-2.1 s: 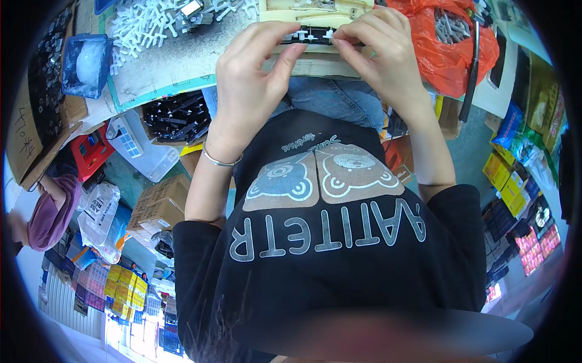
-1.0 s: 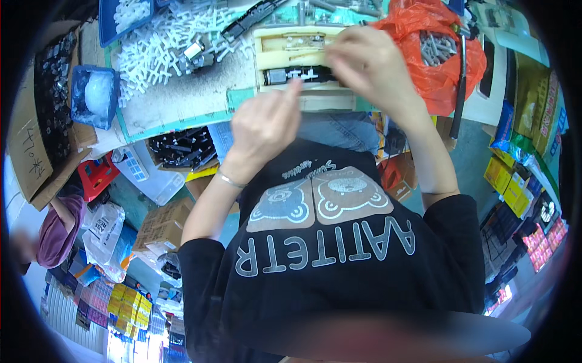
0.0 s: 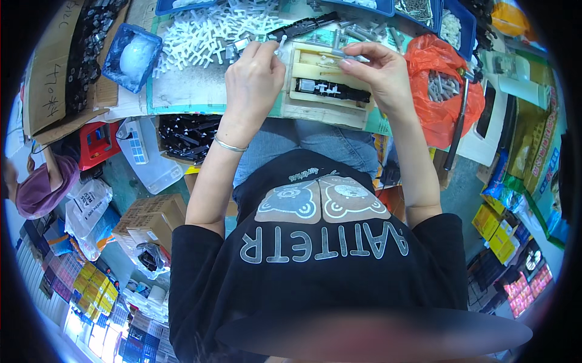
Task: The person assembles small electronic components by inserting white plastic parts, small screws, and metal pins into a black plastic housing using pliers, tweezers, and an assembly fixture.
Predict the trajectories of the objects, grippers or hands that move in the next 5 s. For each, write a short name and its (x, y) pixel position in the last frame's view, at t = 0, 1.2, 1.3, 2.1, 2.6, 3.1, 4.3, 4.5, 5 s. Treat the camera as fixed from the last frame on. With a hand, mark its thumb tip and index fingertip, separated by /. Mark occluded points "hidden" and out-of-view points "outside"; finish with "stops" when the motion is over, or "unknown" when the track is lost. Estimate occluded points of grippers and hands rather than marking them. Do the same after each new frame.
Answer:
black plastic housing cover: (303, 26) (303, 26) (303, 26) (303, 26) (303, 26) (303, 26) (335, 107) (344, 114) (341, 91)
gray plastic tube: (350, 58) (337, 45) (337, 46) (303, 55) (358, 92) (349, 93) (354, 93) (354, 93) hidden
white plastic cross-shaped rod: (281, 44) hidden hidden (270, 54) (333, 86) (332, 89) (337, 88) (337, 88) hidden
left hand: (274, 58)/(276, 50) (145, 55)/(147, 50) (145, 56)/(147, 50) (250, 61)/(249, 49) (314, 98)/(320, 86) (322, 103)/(329, 91) (314, 115)/(324, 98) (324, 121)/(335, 110) (323, 97)/(329, 88)
right hand: (343, 65)/(343, 51) (336, 60)/(337, 38) (335, 60)/(336, 37) (313, 79)/(315, 46) (367, 108)/(372, 93) (356, 110)/(359, 93) (349, 122)/(349, 96) (350, 129)/(355, 98) (463, 77)/(470, 74)

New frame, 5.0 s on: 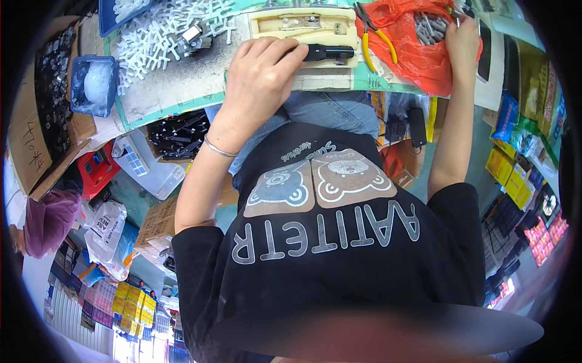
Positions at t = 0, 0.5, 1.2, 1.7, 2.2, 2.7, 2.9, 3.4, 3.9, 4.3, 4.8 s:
small hammer with black handle: (462, 56) (439, 71) (404, 81) (416, 81) (361, 70) (347, 80) (326, 74) (445, 40) (457, 66) stops
yellow-handled pliers: (372, 32) (372, 32) (372, 32) (372, 32) (372, 32) (372, 32) (372, 32) (372, 32) (372, 32) (390, 20) (356, 57)
black plastic housing: (314, 55) (314, 55) (314, 55) (314, 55) (314, 55) (314, 55) (314, 55) (314, 55) (318, 52) (291, 47) (307, 28)
black plastic housing cover: (316, 52) (316, 51) (323, 51) (322, 53) (296, 48) (284, 48) (290, 49) (307, 50) (320, 50) (290, 50) (307, 26)
left hand: (297, 64)/(301, 52) (305, 61)/(304, 54) (306, 57)/(302, 54) (305, 61)/(303, 51) (311, 94)/(308, 93) (313, 97)/(312, 92) (312, 98)/(313, 91) (303, 99)/(312, 88) (314, 62)/(310, 41) (299, 25)/(305, 13) (315, 34)/(309, 12)
right hand: (453, 18)/(460, 14) (424, 49)/(420, 40) (371, 56)/(371, 50) (378, 60)/(376, 55) (319, 49)/(319, 37) (306, 64)/(304, 50) (281, 63)/(279, 49) (421, 5)/(430, 1) (384, 43)/(394, 38) (390, 45)/(386, 44) (348, 86)/(354, 81)

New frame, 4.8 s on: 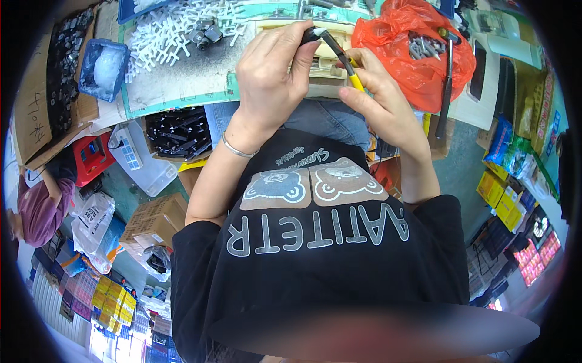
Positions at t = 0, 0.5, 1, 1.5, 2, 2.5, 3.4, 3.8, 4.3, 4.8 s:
yellow-handled pliers: (347, 65) (355, 76) (367, 34) stops
black plastic housing: (307, 38) (296, 62) hidden hidden hidden hidden hidden hidden hidden hidden
black plastic housing cover: (307, 36) (295, 63) hidden hidden hidden hidden hidden hidden hidden hidden
black plastic housing: hidden hidden hidden hidden outside (305, 62) (298, 60) (305, 61) stops
small silver motor: hidden hidden hidden hidden hidden hidden (263, 61) (268, 61) (274, 60) (274, 60)
left hand: (314, 44)/(311, 25) (310, 68)/(315, 54) (208, 164)/(209, 161) (223, 181)/(223, 179) (212, 124)/(202, 125) (218, 44)/(223, 30) (283, 54)/(266, 54) (276, 47)/(269, 35) outside outside
right hand: (340, 94)/(346, 91) (348, 89)/(356, 86) (365, 50)/(378, 47) outside outside (311, 95)/(304, 69) (317, 78)/(316, 71) (336, 50)/(339, 43) outside outside

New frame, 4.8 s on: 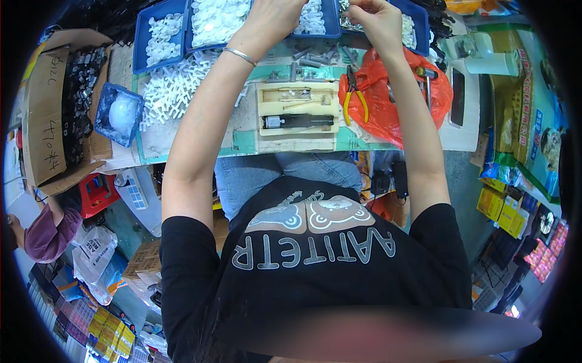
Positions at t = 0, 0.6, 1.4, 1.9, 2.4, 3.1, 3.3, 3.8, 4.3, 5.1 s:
small white gear: hidden (314, 63) (292, 129) (285, 119) stops
small white gear: hidden hidden hidden hidden hidden (253, 30) (279, 56) (293, 93) (297, 111) (290, 123)
thin metal pin: hidden (324, 62) (296, 128) hidden hidden hidden hidden hidden hidden hidden
thin metal pin: hidden hidden hidden hidden hidden hidden (348, 27) (303, 92) (303, 107) hidden
left hand: (294, 8)/(294, 10) (297, 60)/(314, 56) (286, 144)/(292, 134) (290, 133)/(286, 128) (240, 59)/(236, 56) (249, 35)/(246, 36) (273, 58)/(275, 55) (286, 88)/(292, 87) (294, 117)/(292, 105) (302, 151)/(300, 131)
right hand: (352, 9)/(349, 7) (329, 65)/(346, 66) (302, 131)/(305, 125) (302, 115)/(303, 107) (357, 17)/(360, 14) (362, 12)/(363, 9) (354, 23)/(356, 21) (309, 94)/(325, 95) (309, 112)/(314, 106) (305, 129)/(303, 126)

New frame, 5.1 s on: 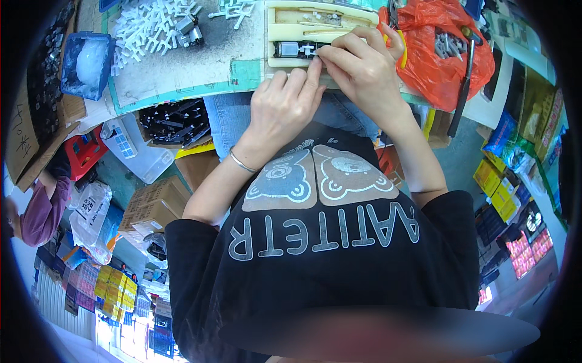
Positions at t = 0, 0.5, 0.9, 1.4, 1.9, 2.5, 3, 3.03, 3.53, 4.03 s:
small white gear: hidden hidden hidden hidden outside (333, 28) (333, 59) (334, 60) (332, 54) (324, 49)
thin metal pin: hidden hidden hidden hidden (328, 4) (339, 32) (335, 68) (335, 69) hidden hidden
left hand: (319, 88)/(321, 64) (306, 59)/(302, 51) outside outside (294, 8)/outside (321, 44)/(321, 17) (331, 73)/(327, 22) (333, 75)/(329, 22) (317, 73)/(310, 33) (312, 77)/(316, 60)
right hand: (327, 61)/(326, 57) outside outside outside (339, 14)/(364, 8) (343, 42)/(356, 43) (346, 67)/(349, 59) (346, 69)/(349, 61) (344, 63)/(344, 57) (334, 54)/(337, 49)

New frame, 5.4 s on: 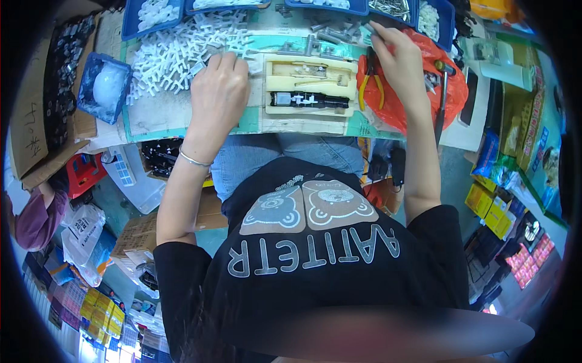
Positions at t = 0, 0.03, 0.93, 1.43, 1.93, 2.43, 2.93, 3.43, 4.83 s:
gray plastic tube: (370, 29) (368, 30) (316, 60) (308, 45) (305, 47) (280, 66) (304, 91) (331, 100) (325, 102)
white plastic cross-shaped rod: hidden hidden (123, 93) (127, 82) (132, 71) (247, 66) (284, 90) (313, 97) (303, 102)
left hand: (233, 77)/(236, 75) (234, 76)/(235, 74) (124, 103)/(114, 94) (112, 89)/(111, 84) (126, 88)/(124, 79) (232, 73)/(231, 57) (276, 95)/(277, 83) (299, 112)/(303, 101) unknown
right hand: (375, 39)/(372, 28) (373, 41)/(369, 28) (312, 72)/(309, 49) (314, 61)/(312, 37) (311, 69)/(309, 39) (297, 92)/(293, 58) (317, 112)/(315, 87) (342, 114)/(341, 99) (369, 87)/(375, 78)

